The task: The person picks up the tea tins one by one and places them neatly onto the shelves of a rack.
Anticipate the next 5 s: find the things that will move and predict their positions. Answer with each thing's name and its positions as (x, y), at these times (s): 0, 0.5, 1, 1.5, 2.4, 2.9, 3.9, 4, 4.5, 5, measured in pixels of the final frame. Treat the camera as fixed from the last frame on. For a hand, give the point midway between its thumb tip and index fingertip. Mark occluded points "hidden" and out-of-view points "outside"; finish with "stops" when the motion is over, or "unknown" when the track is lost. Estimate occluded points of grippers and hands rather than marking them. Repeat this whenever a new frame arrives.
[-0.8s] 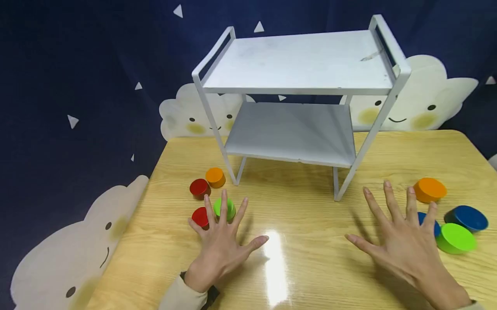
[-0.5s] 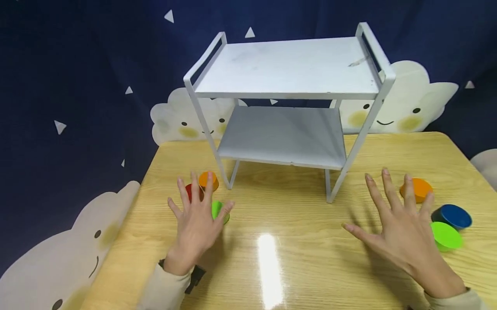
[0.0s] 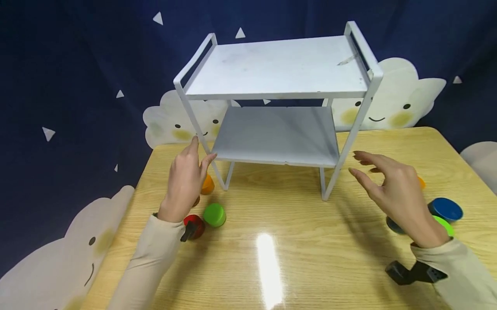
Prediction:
white two-tier rack: (278, 104) (278, 104) (280, 104) (303, 100) stops
blue round tea tin: (396, 225) (396, 225) (396, 225) (396, 225) (396, 225) (396, 225) (395, 215) (396, 216) (394, 216) (384, 209)
left hand: (210, 148) (212, 148) (213, 148) (231, 151) (235, 153) (234, 154) (235, 155) stops
right hand: (356, 164) (343, 155) (349, 150) (372, 139) (373, 139) (386, 175) (397, 212) (398, 212) (397, 212) (386, 208)

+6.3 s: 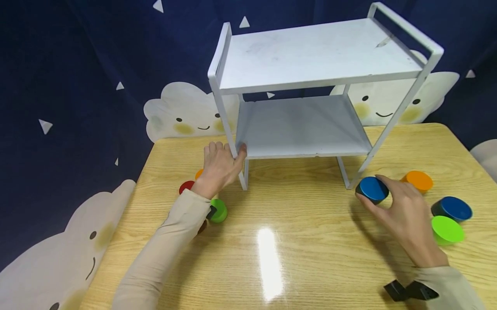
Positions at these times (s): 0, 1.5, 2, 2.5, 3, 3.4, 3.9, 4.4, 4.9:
blue round tea tin: (372, 190) (340, 174) (328, 165) (308, 152) (278, 146) (263, 144) (258, 142) stops
right hand: (370, 187) (338, 172) (325, 162) (305, 151) (275, 146) (260, 144) (255, 142) (255, 141) (266, 144)

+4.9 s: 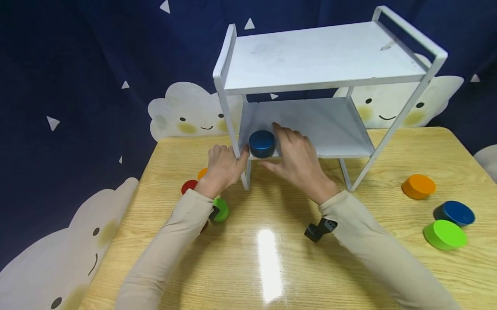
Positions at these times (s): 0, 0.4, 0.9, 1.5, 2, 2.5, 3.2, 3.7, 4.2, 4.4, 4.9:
right hand: (269, 145) (272, 143) (281, 148) (335, 166) (374, 178) (413, 192) (454, 221) (455, 226) (449, 231) stops

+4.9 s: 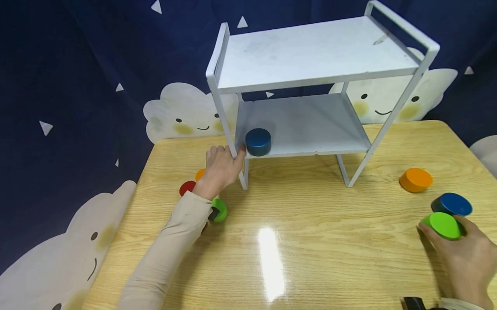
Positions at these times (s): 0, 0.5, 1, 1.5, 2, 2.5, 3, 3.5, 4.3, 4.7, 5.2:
green round tea tin: (441, 226) (440, 224) (437, 221) (425, 212) (406, 202) (386, 199) (370, 196) (354, 189) (343, 183) (338, 181) (328, 177)
right hand: (446, 225) (443, 222) (440, 219) (427, 211) (407, 199) (389, 197) (372, 194) (355, 187) (345, 180) (341, 178) (330, 173)

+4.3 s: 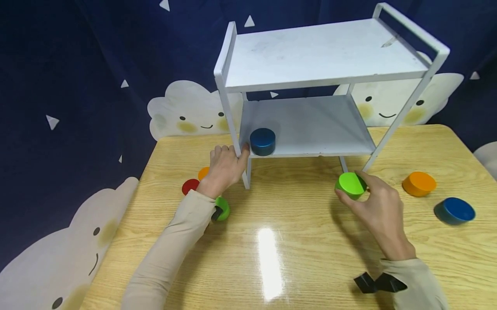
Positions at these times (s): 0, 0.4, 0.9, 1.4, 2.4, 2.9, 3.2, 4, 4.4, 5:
green round tea tin: (351, 185) (346, 182) (338, 178) (329, 169) (312, 156) (302, 152) (298, 149) (294, 140) stops
right hand: (348, 182) (345, 180) (335, 174) (324, 167) (308, 155) (299, 150) (296, 148) (291, 139) stops

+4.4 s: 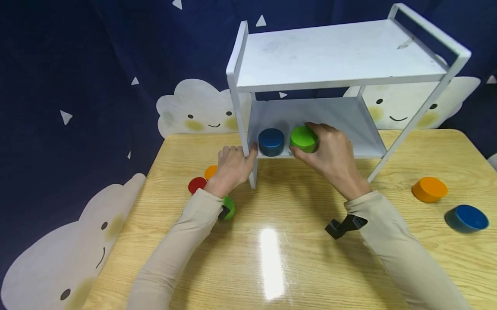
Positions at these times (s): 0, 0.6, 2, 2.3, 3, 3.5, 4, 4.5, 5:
right hand: (301, 138) (299, 138) (301, 138) (304, 139) (321, 146) (353, 154) (385, 165) (415, 183) (462, 202)

